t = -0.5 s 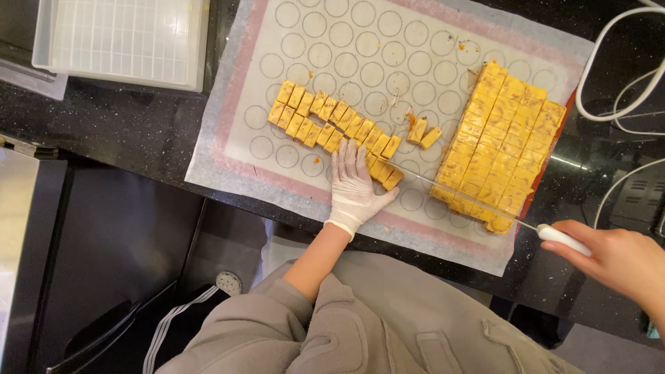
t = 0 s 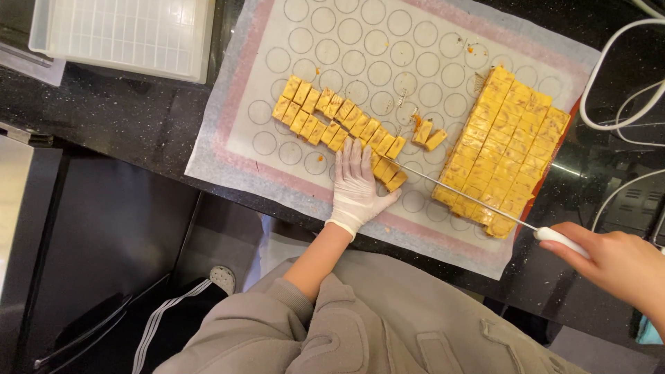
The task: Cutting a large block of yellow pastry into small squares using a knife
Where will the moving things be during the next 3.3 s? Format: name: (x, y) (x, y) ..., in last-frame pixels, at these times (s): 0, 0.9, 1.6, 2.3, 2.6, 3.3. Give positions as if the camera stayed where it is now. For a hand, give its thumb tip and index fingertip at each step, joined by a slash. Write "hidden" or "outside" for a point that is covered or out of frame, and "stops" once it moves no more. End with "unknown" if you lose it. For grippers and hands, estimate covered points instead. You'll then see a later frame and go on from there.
long knife with white handle: (486, 206) (490, 206) (493, 210) (496, 200) (503, 204) (472, 196)
right hand: (551, 249)/(553, 237) (555, 249)/(561, 237) (560, 254)/(567, 245) (559, 245)/(577, 238) (571, 251)/(571, 241) (533, 246)/(545, 235)

